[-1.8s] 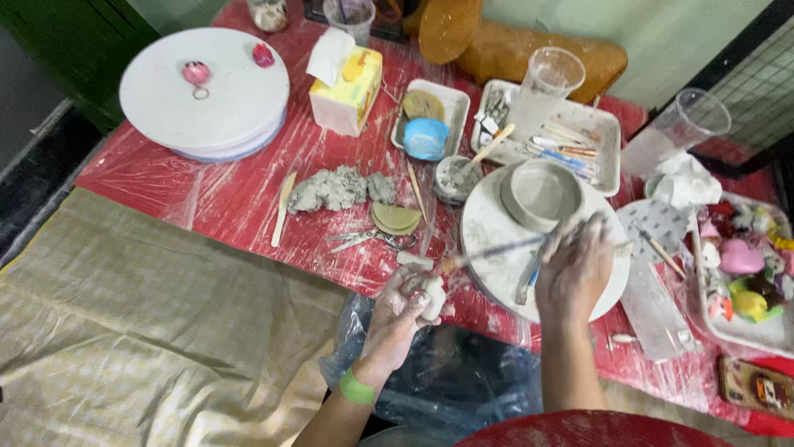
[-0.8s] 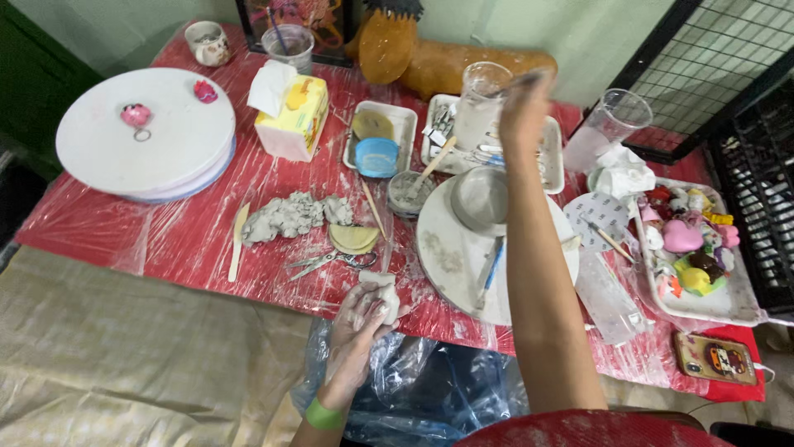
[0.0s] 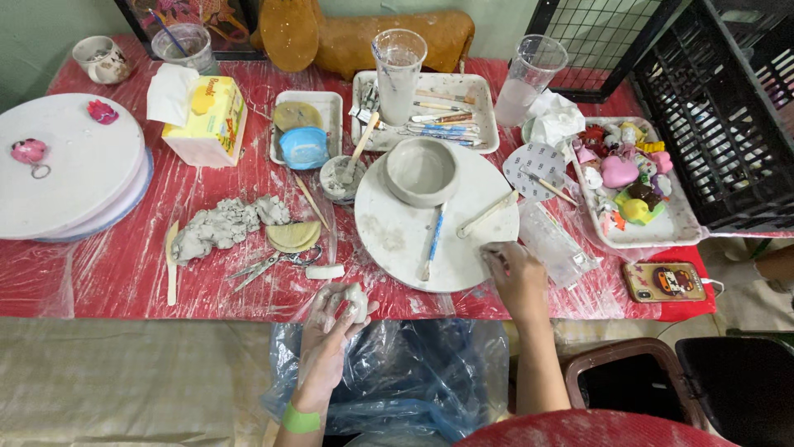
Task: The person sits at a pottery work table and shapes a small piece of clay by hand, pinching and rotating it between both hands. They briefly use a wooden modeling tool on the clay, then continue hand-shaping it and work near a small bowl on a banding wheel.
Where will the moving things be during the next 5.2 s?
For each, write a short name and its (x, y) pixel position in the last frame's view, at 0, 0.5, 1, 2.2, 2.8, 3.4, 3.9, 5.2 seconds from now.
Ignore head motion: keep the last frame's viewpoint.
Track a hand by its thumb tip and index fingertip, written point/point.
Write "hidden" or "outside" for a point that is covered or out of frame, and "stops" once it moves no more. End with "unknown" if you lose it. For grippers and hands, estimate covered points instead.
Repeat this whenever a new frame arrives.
small grey clay figure: (354, 302) (382, 314) (389, 320) (399, 314) (407, 306) (409, 311) (407, 316) (425, 316)
left hand: (351, 309)/(345, 287) (380, 322)/(373, 296) (388, 327)/(382, 300) (402, 327)/(388, 299) (409, 320)/(394, 299) (412, 327)/(401, 308) (407, 327)/(400, 310) (420, 339)/(415, 310)
right hand: (488, 256)/(491, 244) (476, 284)/(478, 270) (451, 311)/(444, 293) (434, 319)/(434, 305) (423, 315)/(425, 302) (420, 321)/(426, 309) (415, 331)/(420, 317) (429, 331)/(431, 303)

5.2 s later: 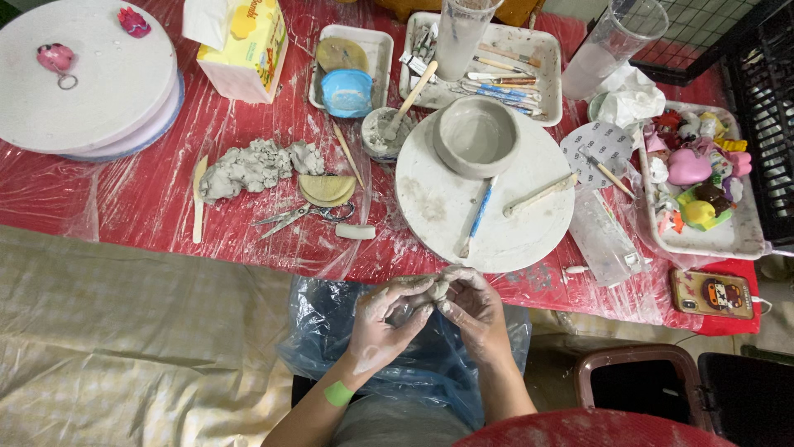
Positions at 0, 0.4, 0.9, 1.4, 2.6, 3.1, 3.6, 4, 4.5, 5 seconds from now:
small grey clay figure: (438, 289) (440, 294) (439, 279) (431, 275) (434, 279) (439, 277) (442, 284) (440, 288) (433, 289) (439, 294)
left hand: (429, 311)/(430, 281) (431, 309)/(431, 287) (429, 298)/(412, 260) (434, 296)/(402, 239) (430, 287)/(413, 254) (437, 292)/(419, 263) (439, 304)/(435, 264) (437, 307)/(435, 267) (431, 294)/(423, 271) (432, 298)/(432, 285)
right hand: (439, 304)/(446, 276) (441, 309)/(447, 285) (442, 291)/(456, 257) (445, 287)/(450, 263) (451, 292)/(457, 268) (441, 296)/(452, 268) (452, 296)/(461, 272) (454, 294)/(465, 272) (438, 308)/(448, 284) (445, 304)/(452, 287)

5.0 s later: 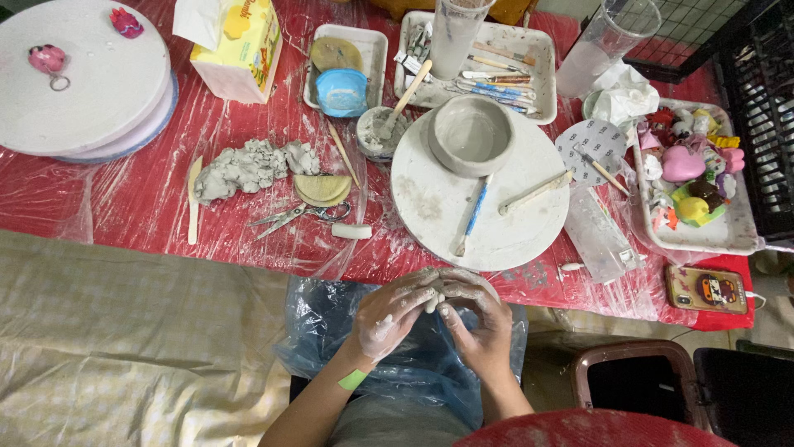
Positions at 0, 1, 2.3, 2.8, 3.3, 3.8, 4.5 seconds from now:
right hand: (440, 305)/(447, 288) (447, 294)/(450, 275) (458, 299)/(448, 282) (449, 300)/(444, 273) (445, 295)/(444, 282) (453, 301)/(457, 280) (482, 296)/(463, 266)

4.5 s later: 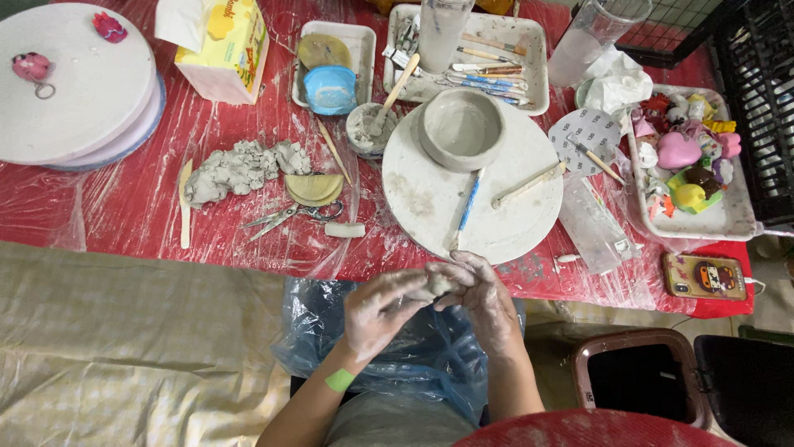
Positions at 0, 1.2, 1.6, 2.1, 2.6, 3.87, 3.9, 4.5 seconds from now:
small grey clay figure: (438, 284) (432, 269) (431, 271) (430, 277) (427, 278) (436, 295) (436, 294) (434, 301)
left hand: (430, 301)/(423, 278) (424, 283)/(423, 262) (423, 284)/(424, 268) (421, 288)/(409, 268) (416, 291)/(402, 260) (427, 308)/(418, 280) (426, 310)/(419, 281) (423, 317)/(408, 281)
right hand: (478, 290)/(459, 260) (446, 278)/(444, 261) (444, 279)/(441, 264) (448, 279)/(446, 267) (444, 287)/(460, 263) (443, 303)/(461, 282) (444, 304)/(461, 282) (445, 309)/(459, 290)

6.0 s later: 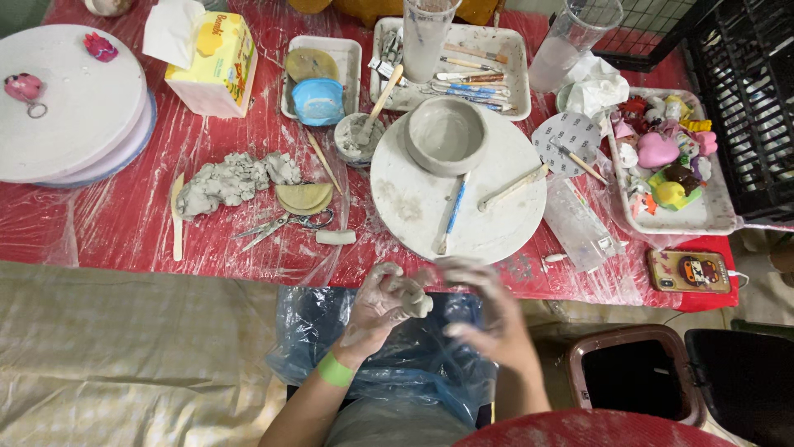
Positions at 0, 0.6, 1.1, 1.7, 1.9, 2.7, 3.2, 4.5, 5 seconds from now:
small grey clay figure: (413, 299) (418, 294) (424, 293) (430, 291) (431, 295) (437, 293) (420, 294) (432, 292) (430, 286)
left hand: (409, 314)/(403, 271) (408, 309)/(407, 281) (408, 302)/(407, 288) (414, 308)/(406, 268) (417, 311)/(414, 283) (428, 315)/(409, 274) (415, 306)/(424, 275) (423, 318)/(418, 277) (412, 299)/(413, 272)
right hand: (446, 330)/(449, 281) (423, 312)/(430, 278) (427, 308)/(446, 279) (432, 306)/(451, 281) (432, 310)/(451, 288) (441, 309)/(471, 293) (434, 296)/(457, 294) (444, 308)/(449, 283) (445, 302)/(454, 291)

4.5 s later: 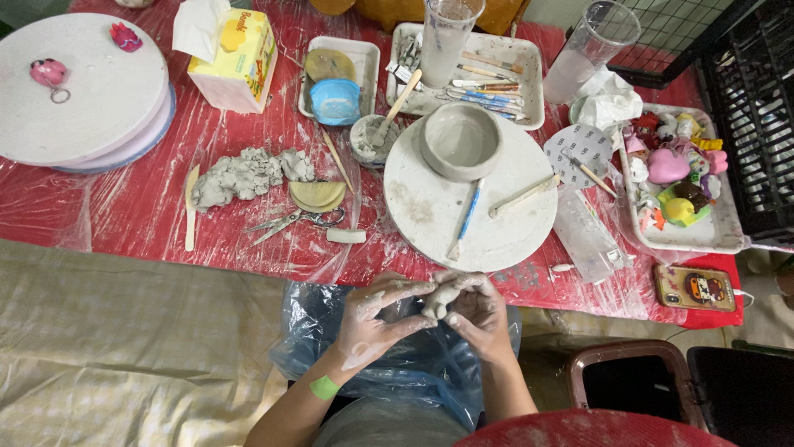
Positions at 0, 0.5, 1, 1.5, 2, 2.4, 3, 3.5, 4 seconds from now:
left hand: (431, 326)/(428, 284) (421, 307)/(423, 279) (420, 310)/(422, 289) (416, 304)/(411, 282) (424, 315)/(410, 290) (426, 317)/(416, 286) (428, 312)/(418, 287) (438, 326)/(430, 278) (445, 329)/(438, 289)
right hand: (451, 318)/(456, 292) (452, 311)/(462, 301) (445, 304)/(458, 297) (437, 313)/(432, 294) (442, 315)/(449, 312) (439, 319)/(469, 309) (436, 317)/(461, 309) (449, 310)/(454, 292) (447, 316)/(457, 298)

